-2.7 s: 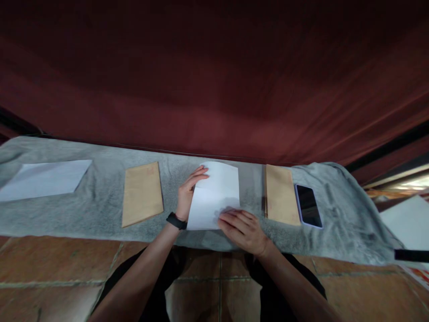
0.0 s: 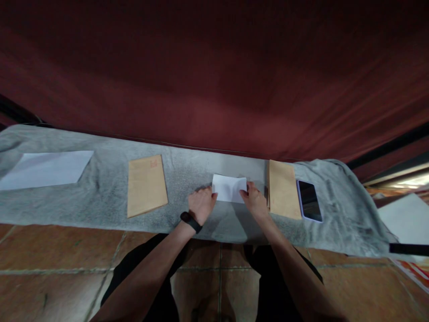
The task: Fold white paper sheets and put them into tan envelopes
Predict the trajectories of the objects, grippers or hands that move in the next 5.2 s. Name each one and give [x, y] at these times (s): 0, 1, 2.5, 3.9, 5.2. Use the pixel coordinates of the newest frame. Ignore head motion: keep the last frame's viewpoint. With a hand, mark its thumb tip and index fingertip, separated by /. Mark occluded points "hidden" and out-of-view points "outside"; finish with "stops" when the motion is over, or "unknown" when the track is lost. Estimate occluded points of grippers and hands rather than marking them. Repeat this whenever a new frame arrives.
tan envelope: [147, 185] [147, 185] [147, 185] [172, 171] [218, 195]
left hand: [216, 194]/[213, 196] [218, 193]/[214, 179] [217, 190]/[220, 176] [180, 184]/[175, 179] [221, 215]/[223, 183]
right hand: [242, 192]/[244, 186] [236, 194]/[243, 182] [230, 195]/[226, 184] [218, 194]/[217, 184] [235, 197]/[230, 192]

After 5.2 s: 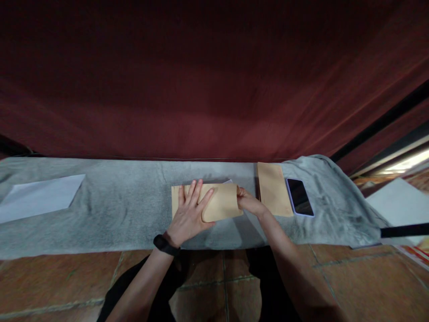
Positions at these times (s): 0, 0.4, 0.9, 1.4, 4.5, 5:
tan envelope: [206, 202] [207, 204] [207, 204] [204, 202] [212, 218] [181, 201]
left hand: [213, 222]/[211, 190] [206, 217]/[212, 190] [213, 220]/[211, 189] [212, 219]/[211, 189] [214, 235]/[222, 203] [187, 214]/[185, 184]
right hand: [224, 202]/[219, 198] [225, 204]/[221, 198] [238, 191]/[235, 190] [236, 194]/[233, 189] unknown

